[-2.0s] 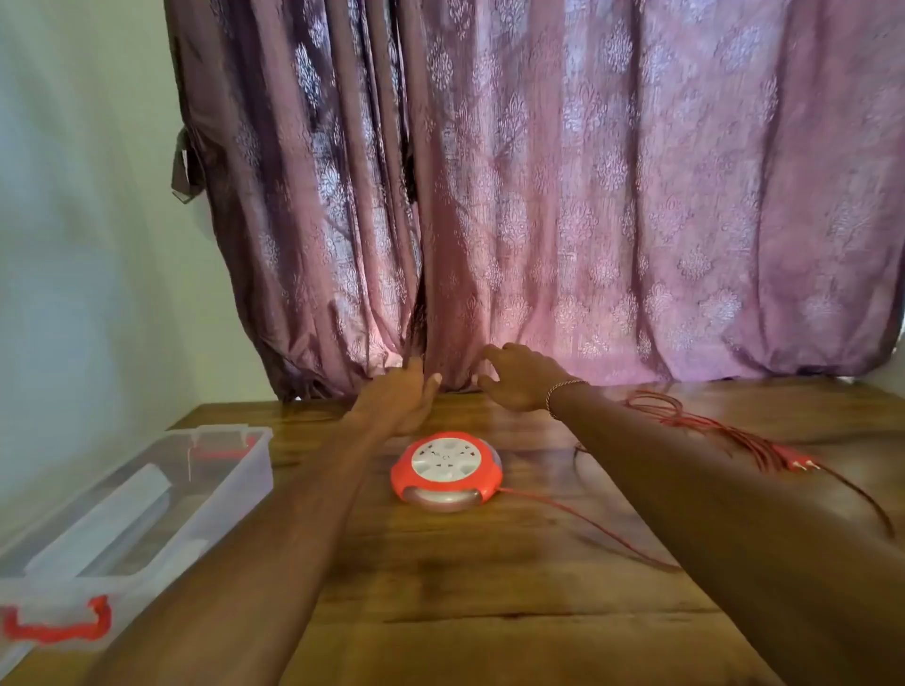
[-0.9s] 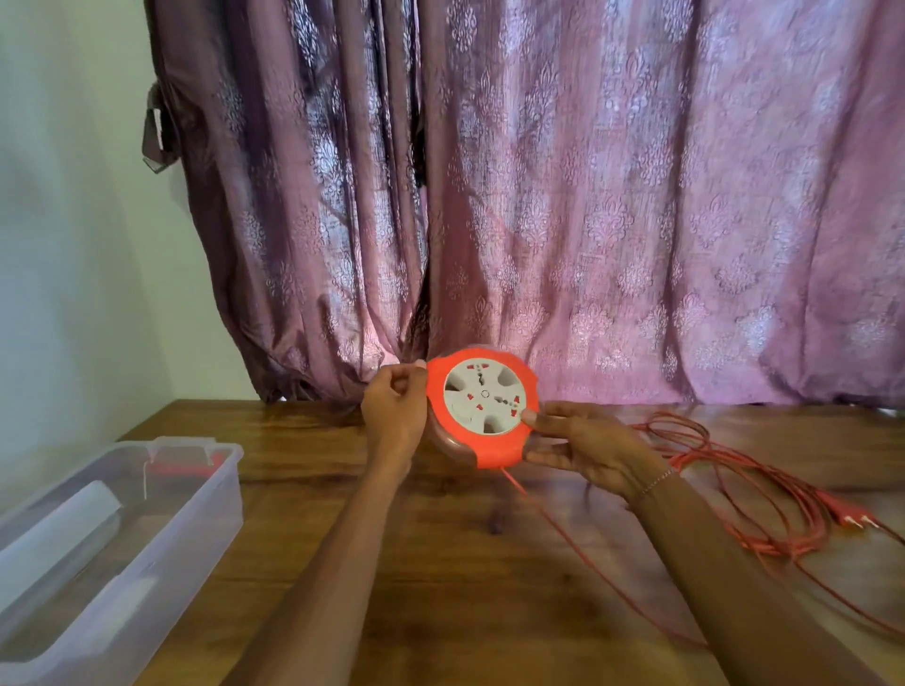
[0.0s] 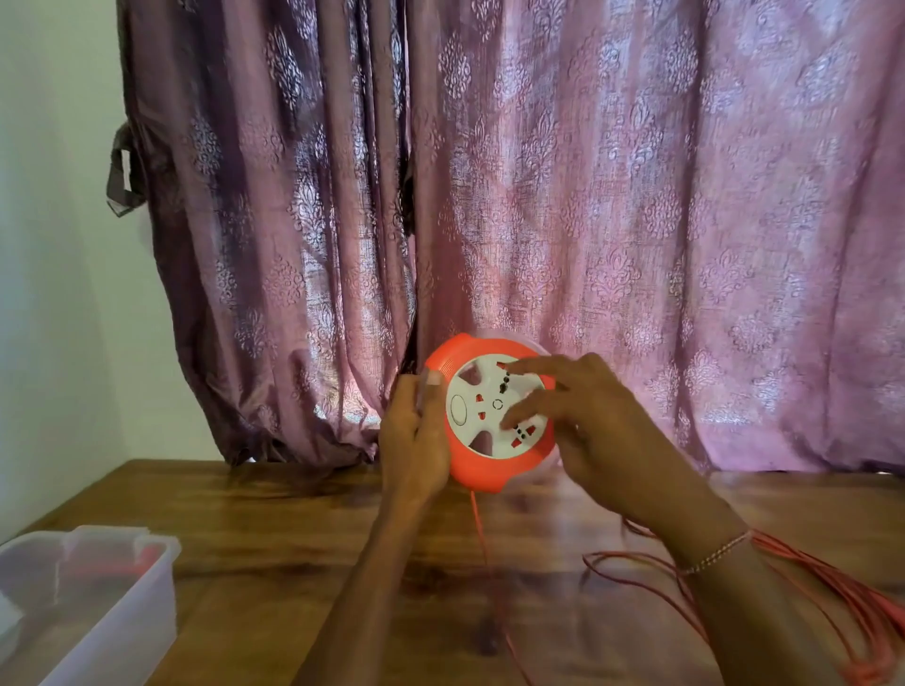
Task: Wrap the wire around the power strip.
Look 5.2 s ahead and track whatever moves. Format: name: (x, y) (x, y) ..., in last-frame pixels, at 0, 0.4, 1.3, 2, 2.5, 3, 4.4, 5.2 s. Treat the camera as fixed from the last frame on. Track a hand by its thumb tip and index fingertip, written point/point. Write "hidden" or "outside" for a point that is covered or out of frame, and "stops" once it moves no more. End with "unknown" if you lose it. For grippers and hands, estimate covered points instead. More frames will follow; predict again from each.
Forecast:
orange and white round power strip reel with cord: (495, 410) (508, 420) (507, 419) (509, 418) (502, 413) (505, 414) (508, 417) (511, 420)
left hand: (433, 374)/(439, 394) (453, 374)/(453, 404) (453, 374)/(456, 402) (452, 372)/(454, 400) (450, 367)/(456, 392) (449, 366)/(459, 393) (451, 372)/(458, 401) (450, 371)/(455, 400)
right hand: (563, 424)/(508, 422) (547, 470)/(485, 450) (513, 416)/(502, 379) (519, 445)/(476, 389) (534, 429)/(495, 410) (528, 443)/(473, 399) (496, 451)/(501, 364) (544, 465)/(490, 459)

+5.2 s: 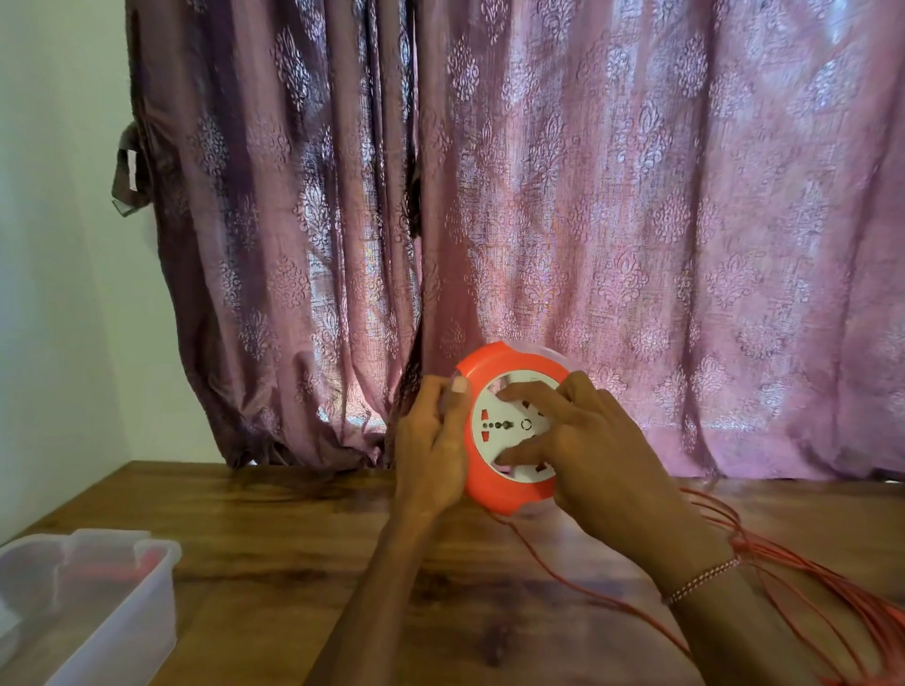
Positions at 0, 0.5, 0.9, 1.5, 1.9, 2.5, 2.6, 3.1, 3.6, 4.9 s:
right hand: (553, 473)/(498, 465) (503, 450)/(509, 378) (550, 464)/(504, 445) (520, 461)/(502, 390) (525, 420)/(526, 389) (537, 460)/(477, 426) (530, 468)/(479, 418) (497, 428)/(515, 364) (548, 458)/(483, 438) (543, 463)/(485, 440)

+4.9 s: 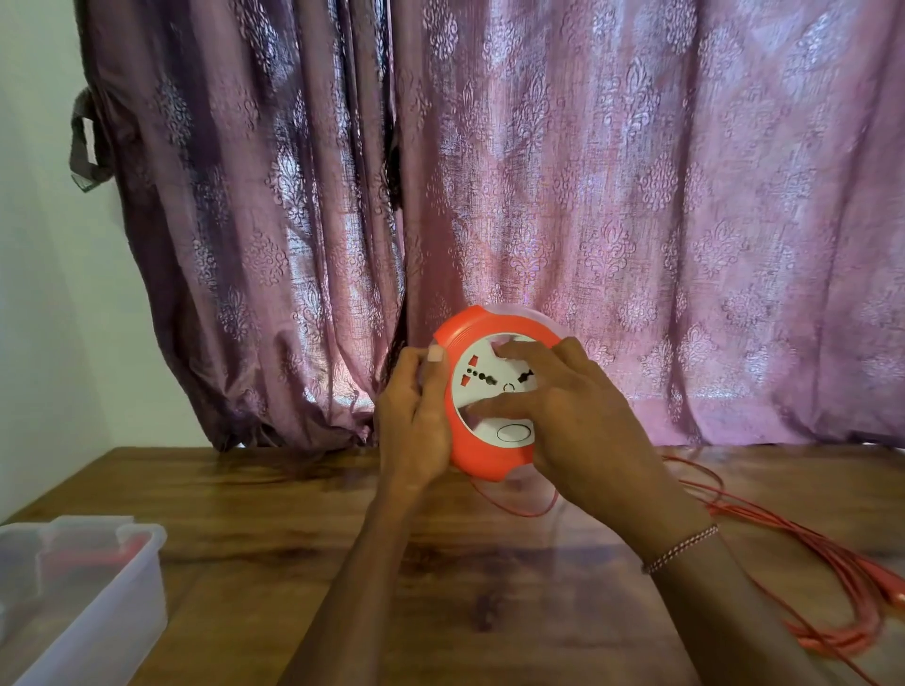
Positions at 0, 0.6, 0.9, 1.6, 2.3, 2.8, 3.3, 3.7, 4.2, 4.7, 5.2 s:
right hand: (529, 435)/(471, 414) (479, 410)/(494, 343) (499, 389)/(509, 358) (514, 439)/(473, 396) (505, 395)/(494, 373) (534, 431)/(471, 399) (492, 399)/(502, 347) (539, 440)/(473, 419) (497, 427)/(489, 350) (537, 421)/(493, 410) (535, 426)/(473, 403)

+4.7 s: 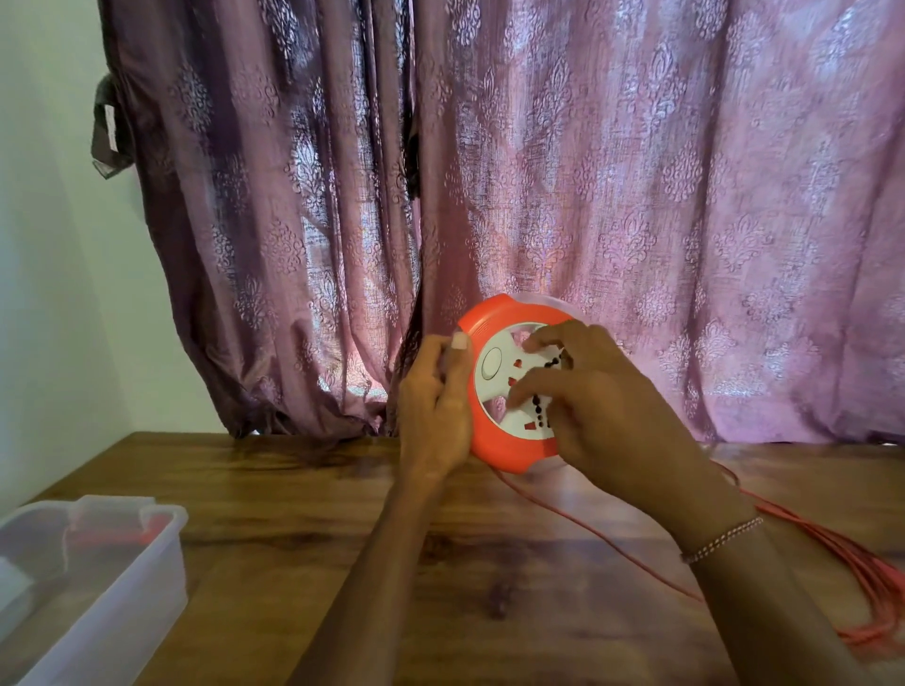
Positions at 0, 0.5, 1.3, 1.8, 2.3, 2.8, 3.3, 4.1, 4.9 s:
right hand: (555, 413)/(511, 400) (553, 417)/(491, 393) (515, 378)/(529, 337) (550, 417)/(491, 391) (502, 390)/(530, 333) (561, 429)/(487, 399) (510, 416)/(508, 338) (563, 423)/(491, 393) (562, 398)/(506, 395)

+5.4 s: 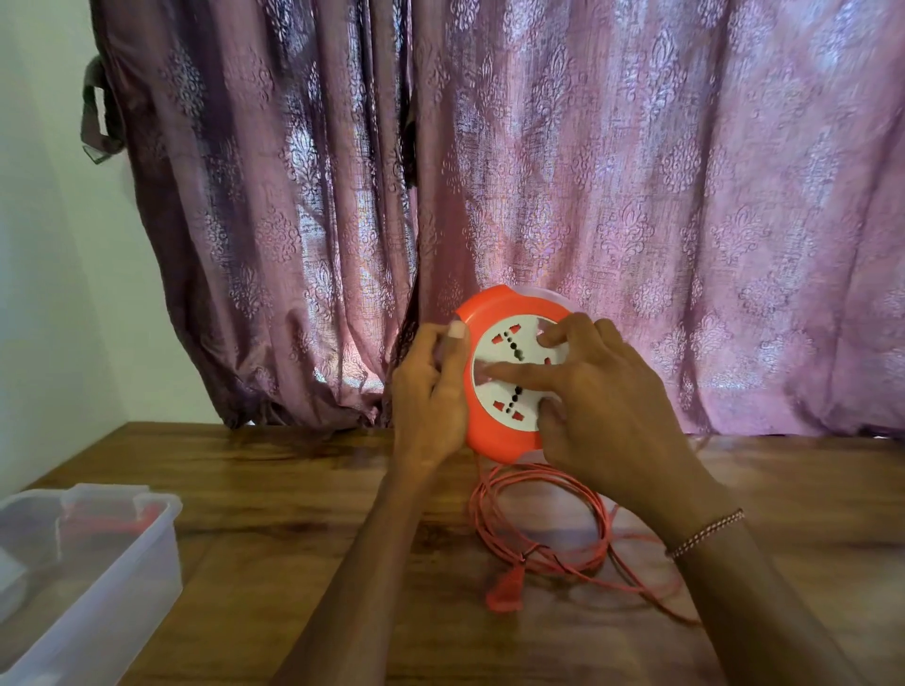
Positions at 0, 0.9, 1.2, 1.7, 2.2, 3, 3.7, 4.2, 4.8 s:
right hand: (549, 400)/(485, 364) (571, 400)/(491, 388) (538, 407)/(487, 353) (516, 371)/(522, 334) (556, 395)/(488, 378) (506, 378)/(523, 329) (532, 403)/(488, 348) (503, 385)/(519, 332) (547, 398)/(485, 370)

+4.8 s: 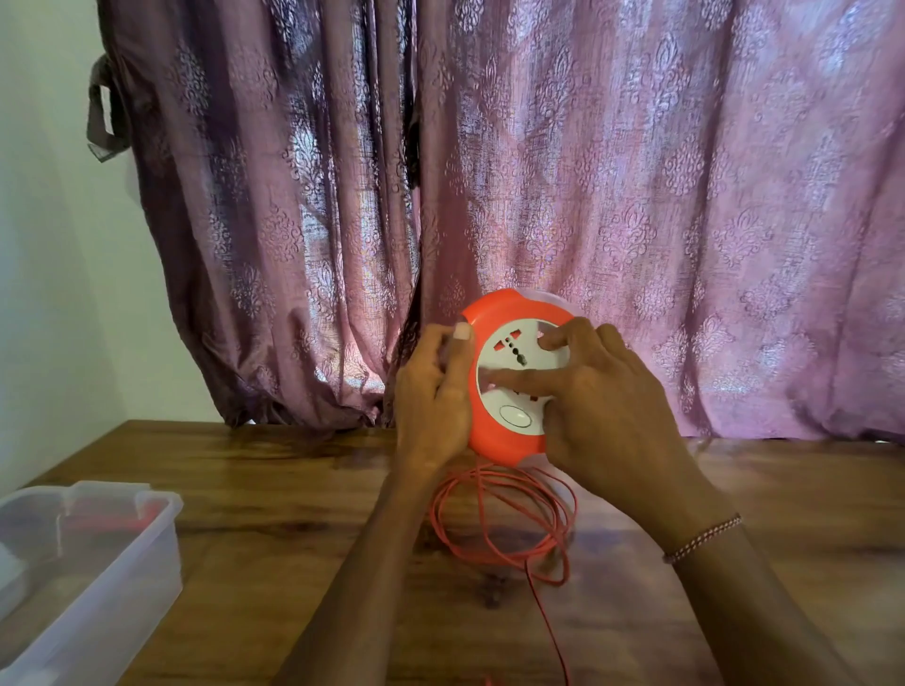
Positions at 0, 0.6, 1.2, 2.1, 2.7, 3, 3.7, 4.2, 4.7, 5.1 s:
orange and white round power strip reel with cord: (526, 375) (528, 373) (528, 376) (519, 365) (485, 342) (470, 337) (480, 339) (476, 338) (485, 340) (497, 341)
left hand: (461, 323)/(465, 354) (461, 322)/(467, 355) (462, 324)/(468, 356) (446, 318)/(450, 359) (402, 317)/(431, 337) (384, 315)/(417, 334) (393, 311)/(423, 335) (391, 312)/(420, 330) (399, 311)/(424, 334) (412, 308)/(439, 327)
right hand: (549, 399)/(487, 371) (506, 387)/(524, 336) (552, 410)/(491, 359) (531, 440)/(517, 447) (499, 474)/(486, 470) (476, 497)/(501, 491) (513, 431)/(508, 432) (527, 366)/(527, 378) (543, 354)/(541, 363) (590, 337)/(586, 347)

